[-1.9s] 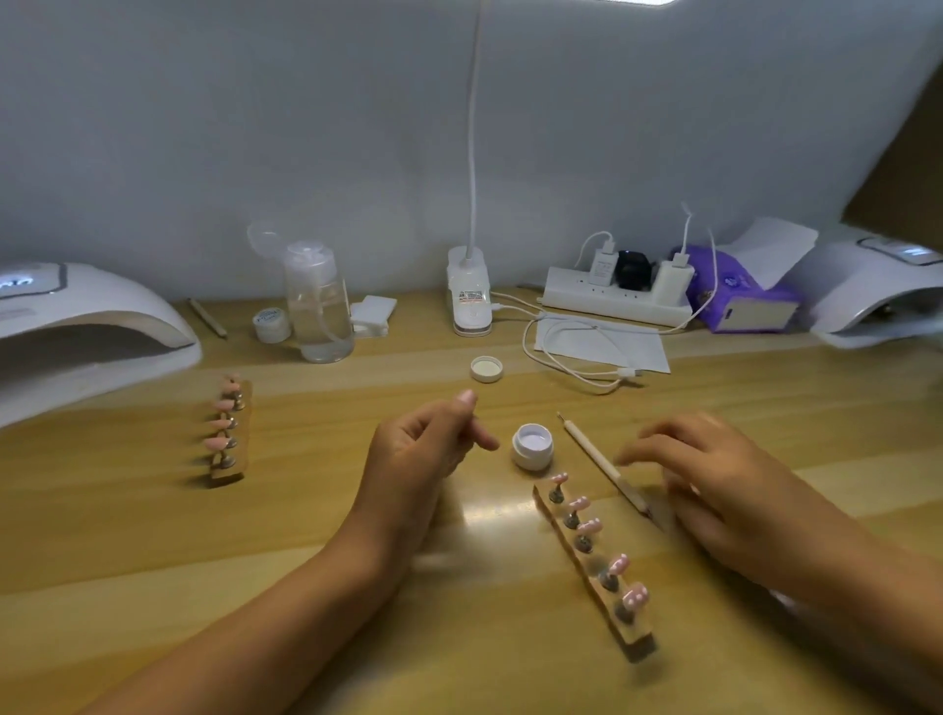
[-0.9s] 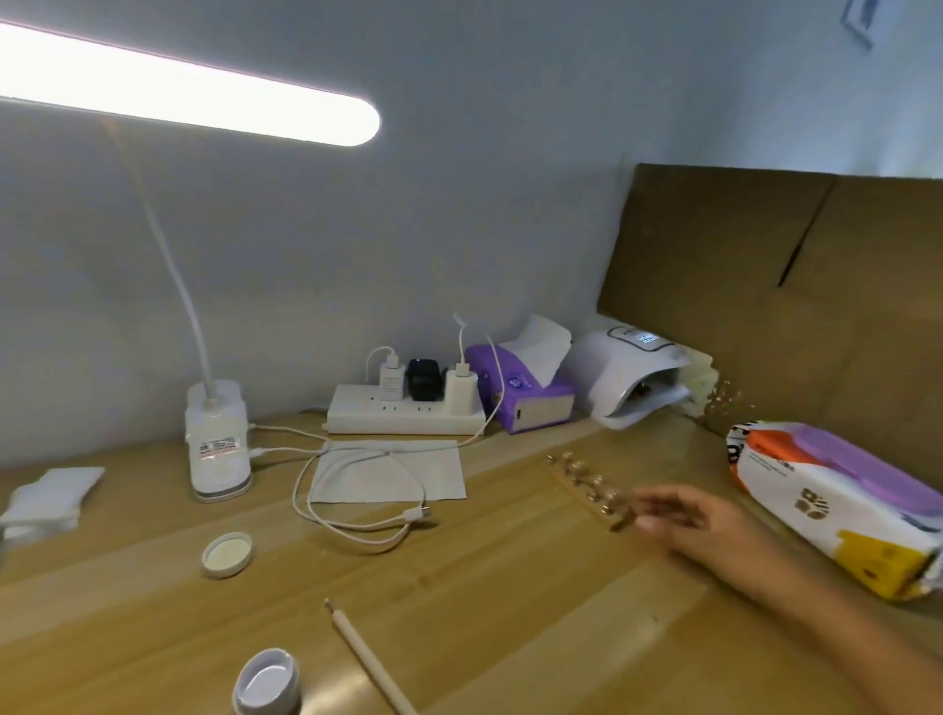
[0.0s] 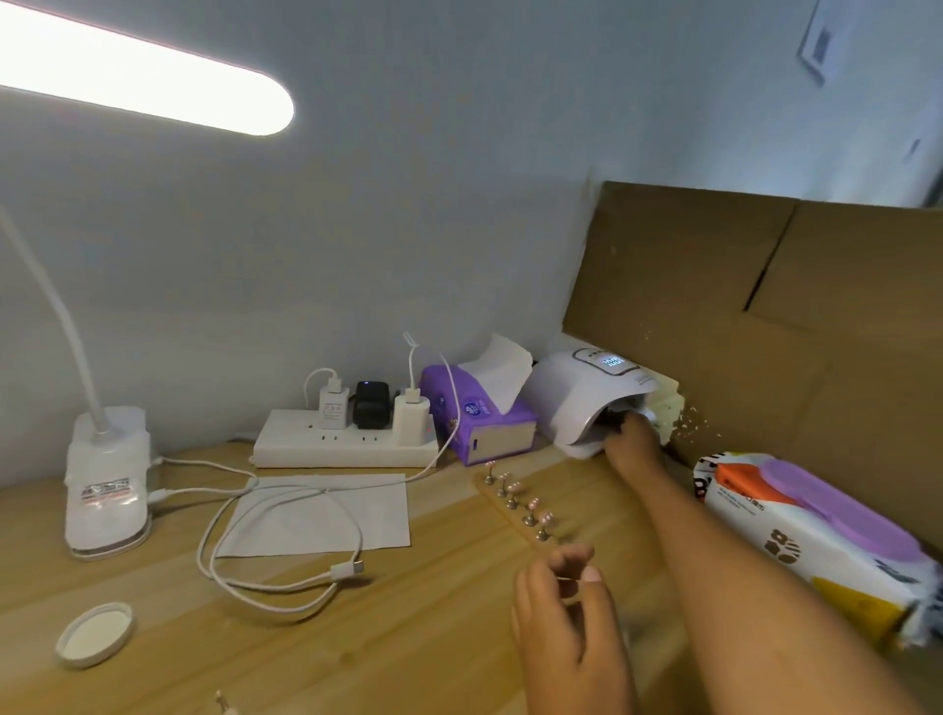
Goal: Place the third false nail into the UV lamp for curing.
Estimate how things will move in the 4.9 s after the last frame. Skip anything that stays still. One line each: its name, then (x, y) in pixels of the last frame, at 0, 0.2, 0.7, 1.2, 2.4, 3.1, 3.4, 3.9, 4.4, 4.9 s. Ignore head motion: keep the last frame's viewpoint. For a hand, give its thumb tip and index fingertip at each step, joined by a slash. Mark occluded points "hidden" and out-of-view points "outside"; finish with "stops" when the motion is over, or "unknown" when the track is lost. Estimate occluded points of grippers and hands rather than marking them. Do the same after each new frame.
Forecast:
left hand: (585, 571)/(599, 554) (589, 570)/(614, 555) (592, 569)/(625, 572) (602, 574)/(653, 590) (624, 581)/(677, 617) (656, 600)/(686, 611) (652, 591)/(691, 614) (648, 590)/(691, 633) (651, 587)/(696, 628) (651, 587)/(689, 631)
right hand: (616, 439)/(618, 426) (619, 439)/(616, 429) (625, 453)/(618, 439) (626, 461)/(617, 448) (607, 434)/(599, 423) (628, 461)/(628, 446) (617, 453)/(611, 432) (616, 451)/(631, 432) (609, 454)/(604, 435) (606, 456)/(609, 424)

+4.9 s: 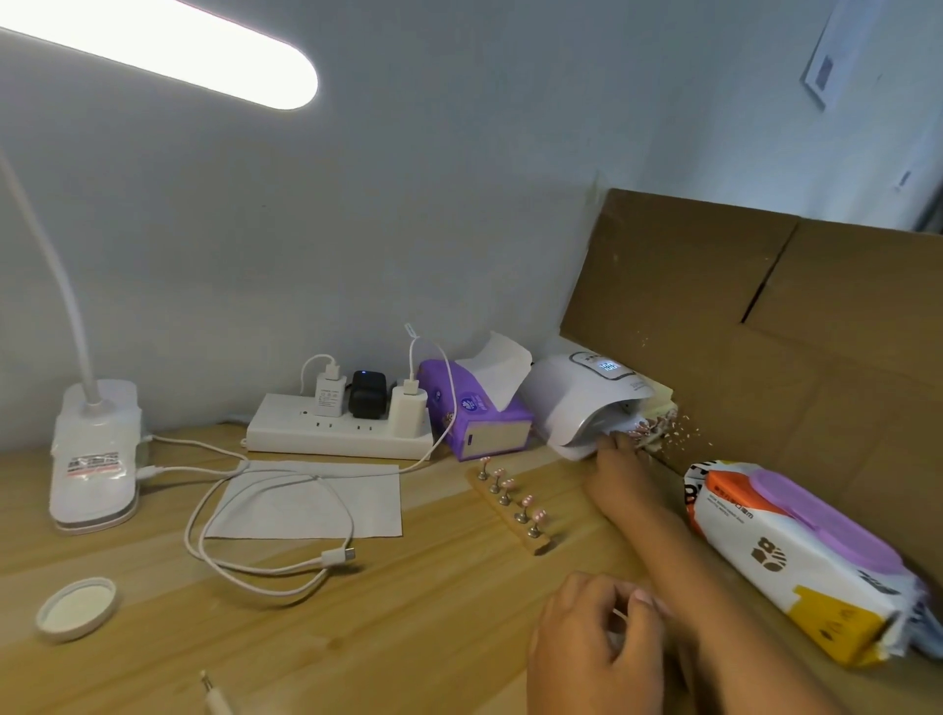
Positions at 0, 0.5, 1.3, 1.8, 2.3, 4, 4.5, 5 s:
cardboard strip of pink false nails: (510, 509) (510, 509) (510, 509) (541, 508) (633, 457) hidden hidden hidden
cream dotting tool: (215, 699) (215, 699) (215, 699) (215, 699) (215, 699) (215, 699) (250, 654) (282, 614)
right hand: (598, 459)/(602, 428) (629, 451)/(628, 458) (576, 513)/(569, 493) (561, 545)/(575, 526) (620, 464)/(623, 491) unknown

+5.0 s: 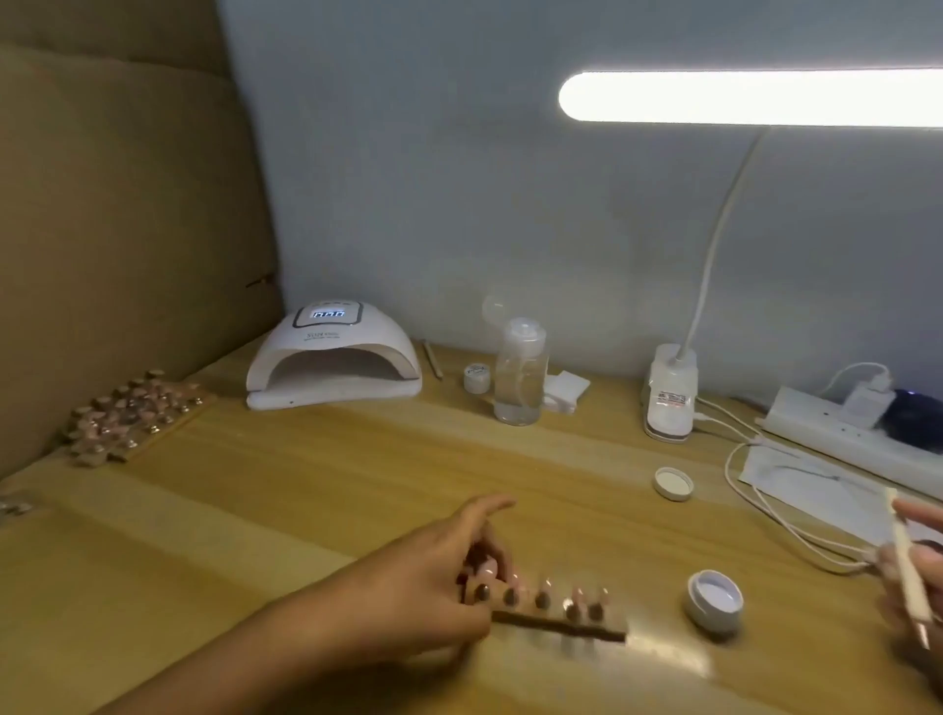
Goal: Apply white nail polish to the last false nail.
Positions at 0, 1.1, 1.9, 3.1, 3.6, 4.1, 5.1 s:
cardboard strip of pink false nails: (545, 609) outside outside stops
cream dotting tool: (909, 575) outside (802, 549) (917, 605) (925, 646) (910, 646) (898, 643)
pink false nail on metal stand: (486, 579) outside (767, 704) (741, 618) (753, 639) (749, 638) (747, 645)
pink false nail on metal stand: (514, 588) hidden outside stops
left hand: (500, 608)/(528, 482) outside/(789, 681) outside/(758, 702) (739, 642)/(742, 630) (743, 658)/(753, 649) (742, 662)/(746, 649) (750, 667)/(746, 652)
right hand: (883, 576)/(841, 539) outside/(902, 542) (760, 549)/(757, 550) (827, 584)/(852, 590) (788, 611)/(854, 636) (795, 615)/(839, 635) (778, 617)/(837, 643)

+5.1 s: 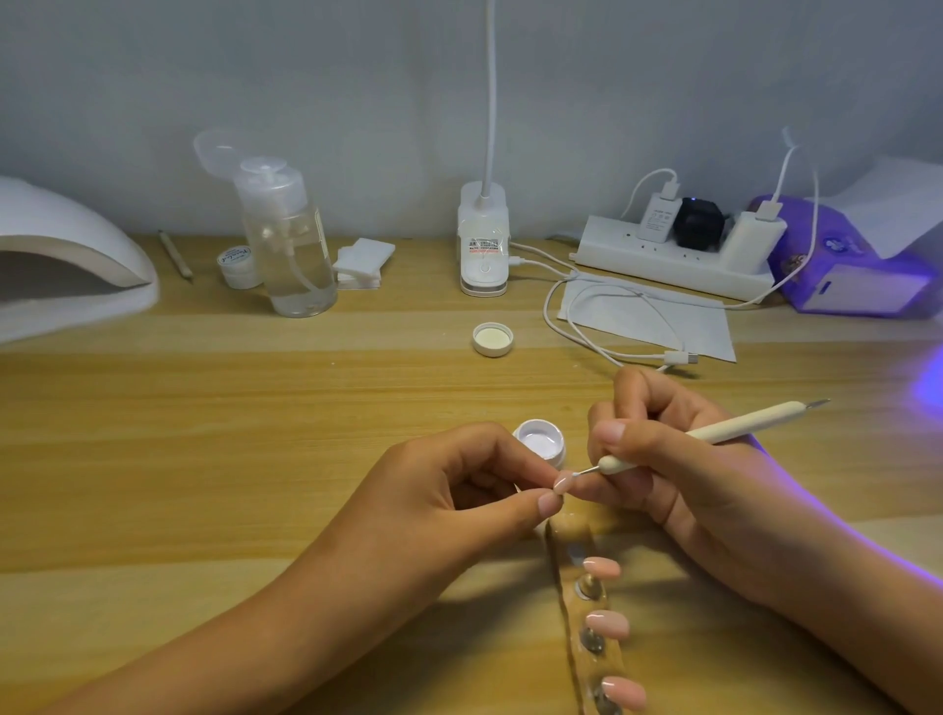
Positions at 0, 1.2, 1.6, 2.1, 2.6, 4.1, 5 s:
cream dotting tool: (703, 436) (698, 438) (698, 437) (700, 435) (698, 436) (677, 365) (636, 388)
pink false nail on metal stand: (563, 485) (562, 485) (562, 486) (563, 483) (563, 485) (487, 392) (499, 402)
left hand: (566, 508)/(563, 492) (563, 507)/(561, 495) (564, 507)/(563, 493) (563, 509)/(562, 497) (557, 507)/(560, 495) (497, 407)/(499, 408) (514, 420)/(516, 419)
right hand: (588, 446)/(645, 452) (589, 451)/(641, 452) (586, 452)/(643, 453) (589, 436)/(642, 448) (581, 449)/(642, 453) (605, 401)/(583, 402) (567, 418)/(558, 416)

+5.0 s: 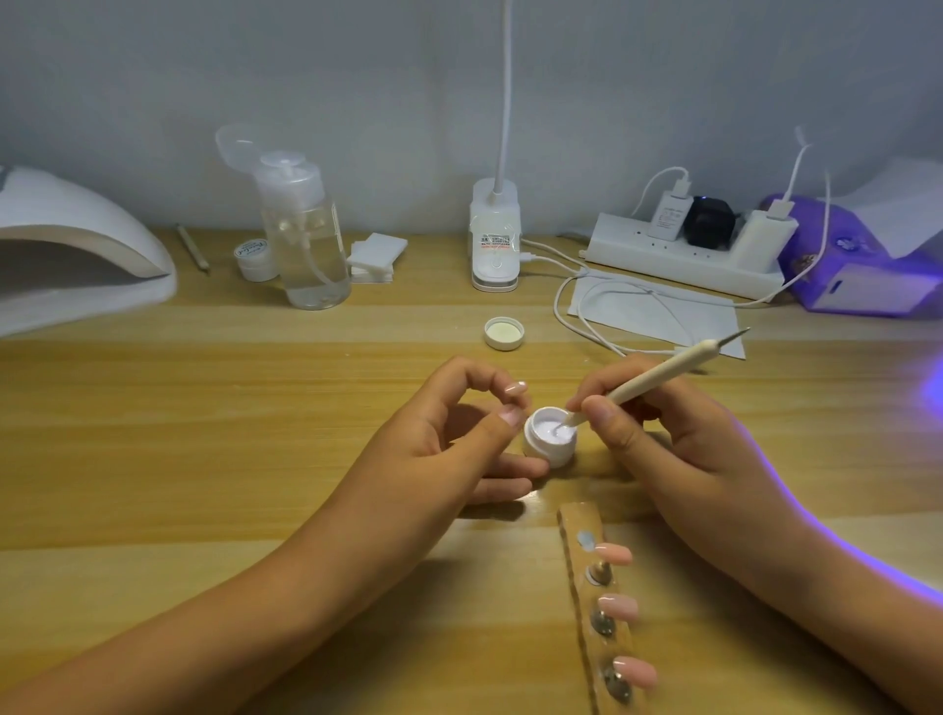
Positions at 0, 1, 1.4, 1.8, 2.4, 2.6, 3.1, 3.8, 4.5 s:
cream dotting tool: (648, 379) (736, 431) (724, 438) (724, 441) (724, 442) (724, 441) (723, 441) (747, 410) (660, 371)
pink false nail on metal stand: (514, 391) (577, 468) (576, 467) (575, 467) (576, 467) (576, 466) (578, 468) (580, 477) (529, 402)
left hand: (528, 408)/(531, 407) (577, 497)/(574, 489) (575, 497)/(574, 493) (575, 498)/(574, 492) (575, 497)/(577, 493) (575, 496)/(577, 492) (577, 495)/(574, 495) (583, 504)/(582, 497) (539, 433)/(542, 416)
right hand: (580, 408)/(571, 406) (627, 412)/(675, 438) (602, 431)/(659, 444) (610, 433)/(656, 446) (597, 436)/(658, 449) (608, 431)/(657, 451) (609, 429)/(658, 449) (691, 364)/(649, 394) (595, 402)/(570, 403)

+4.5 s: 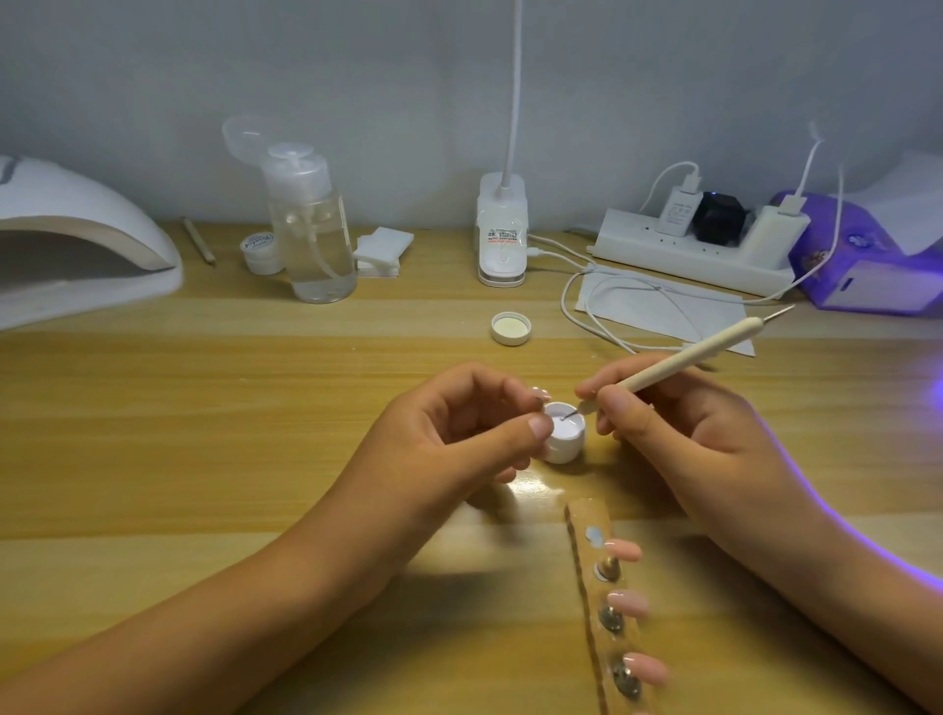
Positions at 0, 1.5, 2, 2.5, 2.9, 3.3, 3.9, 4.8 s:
cream dotting tool: (672, 366) (786, 415) (757, 426) (747, 433) (744, 435) (744, 435) (770, 395) (736, 387)
pink false nail on metal stand: (539, 397) (564, 430) (580, 460) (580, 464) (579, 464) (578, 464) (614, 504) (610, 513)
left hand: (549, 427)/(553, 411) (570, 464)/(574, 443) (582, 485)/(580, 474) (583, 490)/(582, 477) (581, 492)/(580, 480) (580, 492)/(579, 480) (611, 526)/(613, 510) (623, 570)/(646, 544)
right hand: (605, 397)/(579, 398) (658, 392)/(702, 399) (617, 423)/(684, 432) (624, 430)/(670, 440) (626, 428)/(667, 444) (623, 430)/(665, 443) (662, 354)/(694, 387) (640, 373)/(628, 338)

